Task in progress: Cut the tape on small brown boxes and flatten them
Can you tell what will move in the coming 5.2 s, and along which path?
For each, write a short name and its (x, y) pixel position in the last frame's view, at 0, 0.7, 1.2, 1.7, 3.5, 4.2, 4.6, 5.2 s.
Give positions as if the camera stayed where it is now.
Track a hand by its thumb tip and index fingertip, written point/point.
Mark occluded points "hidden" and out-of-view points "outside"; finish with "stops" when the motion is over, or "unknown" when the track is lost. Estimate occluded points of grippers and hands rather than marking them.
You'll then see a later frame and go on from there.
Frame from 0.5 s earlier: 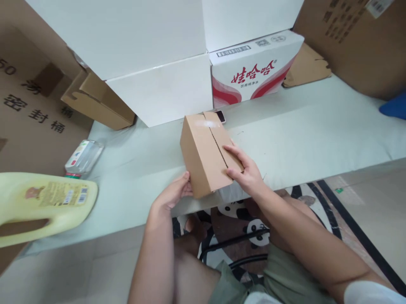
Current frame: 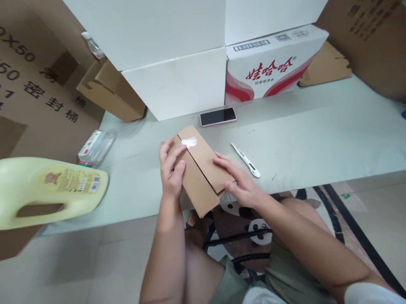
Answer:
small brown cardboard box: (200, 169) (238, 176) (242, 178) (240, 177) (215, 146) (225, 156) (217, 162) (207, 147)
white utility knife: (246, 160) (291, 148) (266, 167) (266, 172) (291, 131) stops
left hand: (182, 161)/(183, 148) (216, 165)/(221, 152) (227, 169)/(223, 155) (227, 168)/(223, 154) (184, 150)/(179, 145) unknown
right hand: (223, 179)/(214, 161) (290, 142)/(272, 128) (243, 166)/(243, 158) (248, 165)/(242, 159) (240, 169)/(238, 155) (278, 145)/(273, 149) (276, 141)/(267, 142) (263, 146)/(253, 152)

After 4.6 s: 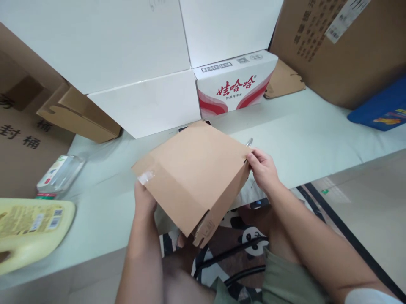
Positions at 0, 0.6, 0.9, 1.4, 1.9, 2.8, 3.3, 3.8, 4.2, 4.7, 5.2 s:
small brown cardboard box: (193, 179) (184, 164) (202, 163) (348, 82) (285, 79) stops
small brown cardboard box: (81, 116) (81, 116) (81, 116) (81, 116) (81, 116) (65, 122) (68, 157) (184, 174) (189, 167) (194, 172) (192, 174)
white utility knife: (249, 143) (249, 143) (249, 143) (249, 143) (248, 150) (34, 143) (6, 173) hidden hidden (197, 162) (258, 189)
right hand: (245, 153)/(240, 154) (234, 160)/(229, 165) (243, 167)/(243, 170) (339, 115)/(341, 115) (237, 160)/(238, 157) (67, 140)/(70, 137) (93, 148)/(100, 156) (223, 164)/(220, 166) (227, 169)/(217, 172) (230, 166)/(228, 147) (240, 169)/(233, 154)

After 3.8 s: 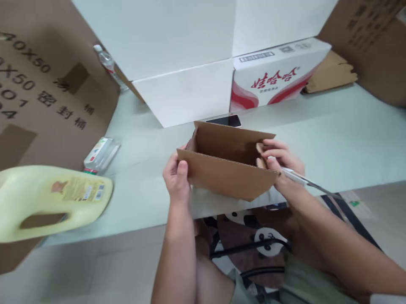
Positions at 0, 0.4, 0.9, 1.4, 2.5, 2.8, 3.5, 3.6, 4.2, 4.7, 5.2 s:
small brown cardboard box: (227, 162) (244, 150) (242, 158) (236, 165) (283, 150) (271, 173) (258, 173) (256, 172) (249, 176) (248, 175) (224, 157)
white utility knife: (301, 179) (332, 148) (318, 152) (343, 168) (385, 163) (380, 169) (297, 133) (307, 134) (268, 170) (305, 182) (272, 149)
left hand: (182, 158)/(186, 149) (192, 155)/(198, 163) (200, 154)/(187, 144) (194, 156)/(194, 152) (229, 168)/(225, 173) (224, 156)/(226, 147) (222, 160)/(224, 145) (223, 161)/(220, 143) (225, 162)/(219, 144) (225, 161)/(219, 146) (190, 151)/(191, 147)
right hand: (266, 157)/(260, 159) (269, 163)/(255, 164) (270, 160)/(274, 140) (278, 165)/(272, 148) (288, 170)/(268, 160) (292, 175)/(282, 175) (288, 142)/(287, 135) (299, 138)/(288, 129) (245, 168)/(241, 162) (265, 173)/(260, 170) (275, 159)/(268, 144)

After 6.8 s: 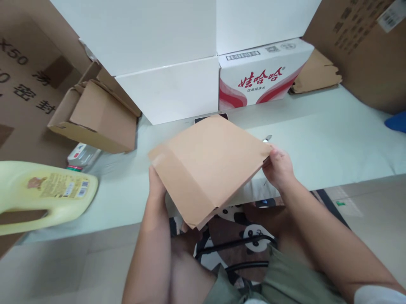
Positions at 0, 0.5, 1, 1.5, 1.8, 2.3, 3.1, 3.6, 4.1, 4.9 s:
small brown cardboard box: (208, 171) (212, 159) (216, 147) (220, 157) (228, 176) (236, 203) (217, 170) (238, 159) outside (317, 72)
white utility knife: (267, 139) (267, 139) (267, 139) (267, 139) (267, 139) (267, 139) (267, 139) (267, 139) (267, 139) (255, 153)
right hand: (271, 149)/(257, 150) (258, 145)/(259, 138) (239, 150)/(251, 133) (249, 154)/(245, 139) (262, 149)/(251, 132) (260, 148)/(245, 140) (251, 149)/(249, 145) (283, 166)/(275, 162) (390, 127)/(393, 134) (261, 153)/(250, 146)

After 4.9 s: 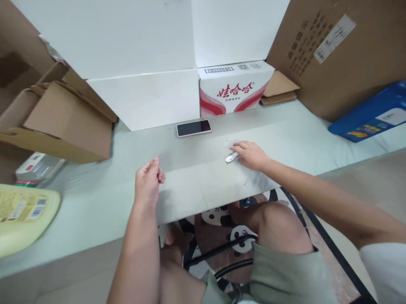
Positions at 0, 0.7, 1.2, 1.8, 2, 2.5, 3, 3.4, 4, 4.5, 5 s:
small brown cardboard box: (56, 125) (56, 125) (102, 145) (194, 171) (202, 167) (209, 167) (193, 155) (191, 149) (215, 159) (200, 182) (214, 191)
white utility knife: (233, 156) (52, 161) outside hidden (211, 144) (233, 145) (227, 151) (235, 150) (246, 174) (247, 190) (228, 162)
left hand: (164, 157)/(156, 174) (90, 175)/(89, 199) (6, 228)/(29, 233) (125, 171)/(154, 161) (153, 163)/(174, 163) (175, 162)/(168, 145) (151, 159)/(156, 153) (151, 158)/(165, 158) (198, 174)/(200, 174) (182, 170)/(181, 157) (193, 173)/(196, 159)
right hand: (240, 156)/(231, 150) (88, 152)/(67, 142) (106, 159)/(99, 158) (216, 171)/(207, 169) (232, 166)/(229, 158) (244, 162)/(241, 162) (240, 154)/(235, 147) (229, 172)/(223, 147) (249, 182)/(227, 173) (267, 176)/(242, 187) (234, 170)/(232, 166)

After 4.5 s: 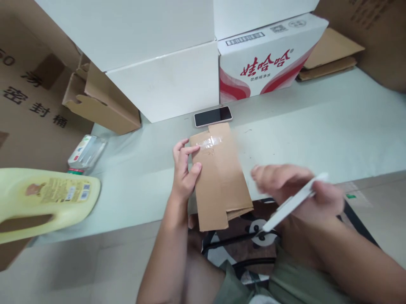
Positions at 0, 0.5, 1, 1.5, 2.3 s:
small brown cardboard box: (219, 176) (235, 187) (234, 188) (232, 188) (215, 170)
white utility knife: (292, 205) (282, 169) (266, 174) (263, 179) (275, 145)
left hand: (201, 165)/(199, 149) (213, 168)/(216, 153) (213, 169)/(215, 154) (206, 169)/(210, 155) (188, 158)/(190, 147)
right hand: (322, 184)/(278, 194) (265, 169)/(262, 163) (256, 175)/(247, 170) (258, 180)/(245, 178) (261, 151)/(263, 144)

